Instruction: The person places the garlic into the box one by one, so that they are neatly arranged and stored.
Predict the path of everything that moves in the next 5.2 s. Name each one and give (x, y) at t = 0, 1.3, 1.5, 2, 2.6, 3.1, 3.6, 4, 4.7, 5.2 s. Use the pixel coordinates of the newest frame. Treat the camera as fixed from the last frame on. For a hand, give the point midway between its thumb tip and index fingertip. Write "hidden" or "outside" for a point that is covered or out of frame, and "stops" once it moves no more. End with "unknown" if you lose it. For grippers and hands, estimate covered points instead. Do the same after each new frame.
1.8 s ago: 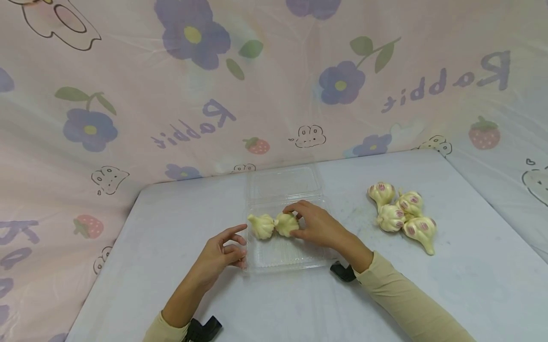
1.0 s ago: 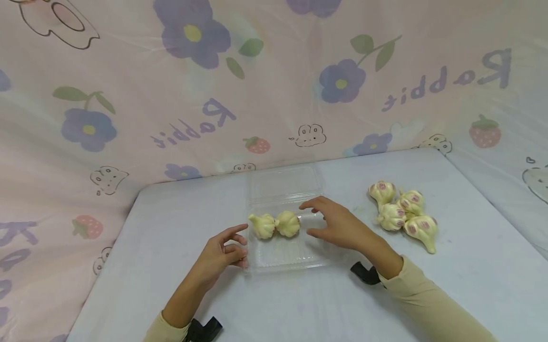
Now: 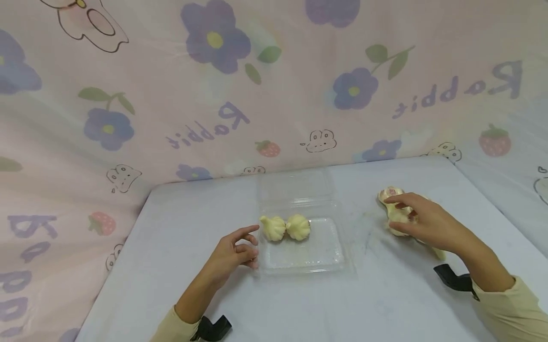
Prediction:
garlic bulb with purple marks: (399, 221) (388, 227) (389, 228) (387, 231) (392, 225) (383, 230) (380, 229) stops
right hand: (392, 214) (396, 225) (396, 225) (399, 234) (405, 218) (389, 227) (385, 227) (380, 232) stops

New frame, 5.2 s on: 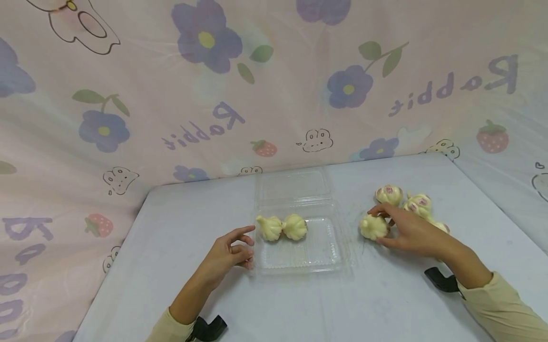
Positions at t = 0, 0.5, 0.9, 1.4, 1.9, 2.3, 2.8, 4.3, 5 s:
garlic bulb with purple marks: (373, 227) (373, 228) (374, 228) (374, 228) (375, 225) (378, 220) (381, 215) (361, 218) (347, 215)
right hand: (377, 229) (377, 230) (377, 230) (379, 230) (379, 228) (382, 224) (386, 220) (364, 222) (354, 221)

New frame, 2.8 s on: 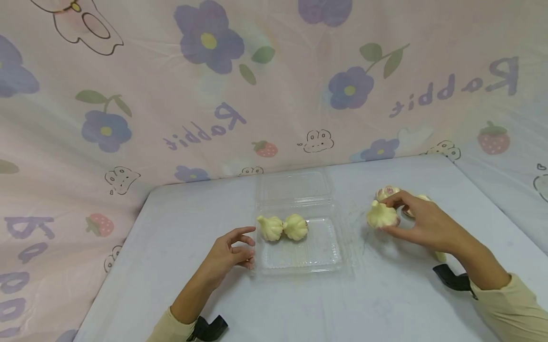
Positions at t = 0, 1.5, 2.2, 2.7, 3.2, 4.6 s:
garlic bulb with purple marks: (382, 216) (361, 218) (347, 216) (338, 216) (330, 215) (321, 223)
right hand: (387, 221) (365, 223) (355, 222) (346, 221) (334, 218) (324, 225)

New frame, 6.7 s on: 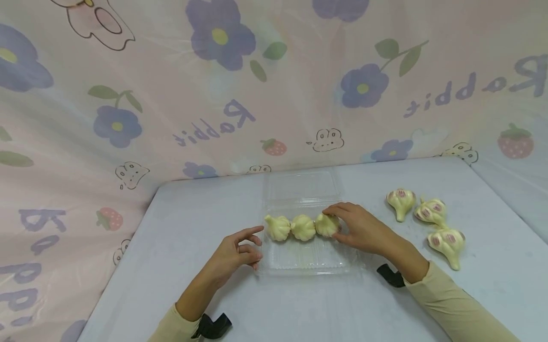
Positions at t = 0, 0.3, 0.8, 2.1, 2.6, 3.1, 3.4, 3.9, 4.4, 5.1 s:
garlic bulb with purple marks: (447, 244) (447, 244) (447, 244) (447, 244) (448, 243) (430, 242) (413, 241) (391, 235) (382, 229) (386, 226)
right hand: (332, 225) (332, 226) (335, 224) (440, 227) (455, 240) (438, 238) (419, 239) (397, 235) (391, 229) (393, 218)

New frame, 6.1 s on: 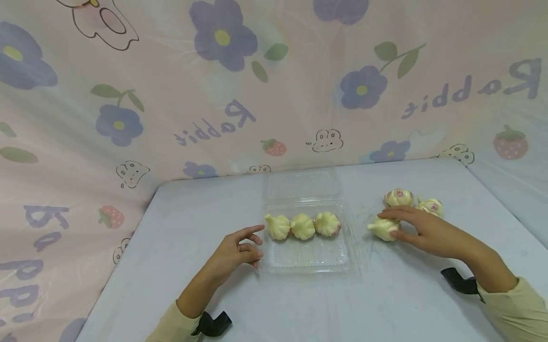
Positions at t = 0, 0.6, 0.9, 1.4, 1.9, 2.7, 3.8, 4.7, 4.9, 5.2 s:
garlic bulb with purple marks: (385, 229) (386, 235) (387, 240) (392, 227) (388, 231) (384, 233) (386, 224) (390, 217) stops
right hand: (389, 226) (393, 233) (391, 240) (388, 233) (384, 235) (390, 236) (391, 229) (395, 222) (397, 221) (398, 217)

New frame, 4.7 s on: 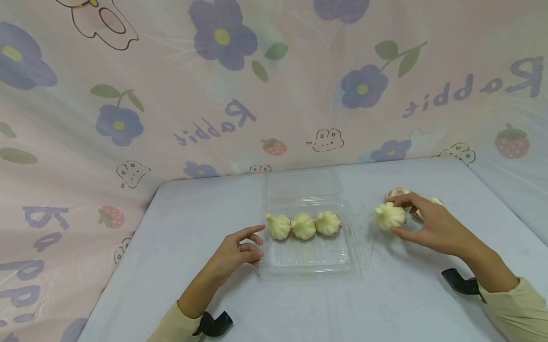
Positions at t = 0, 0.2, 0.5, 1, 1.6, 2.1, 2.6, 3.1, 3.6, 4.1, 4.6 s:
garlic bulb with purple marks: (390, 217) (390, 216) (392, 213) (392, 213) (392, 214) (388, 213) (365, 217) (346, 220) (330, 217) (310, 222) (298, 231)
right hand: (396, 221) (398, 220) (398, 216) (397, 215) (397, 217) (392, 216) (368, 219) (348, 222) (332, 217) (313, 223) (298, 234)

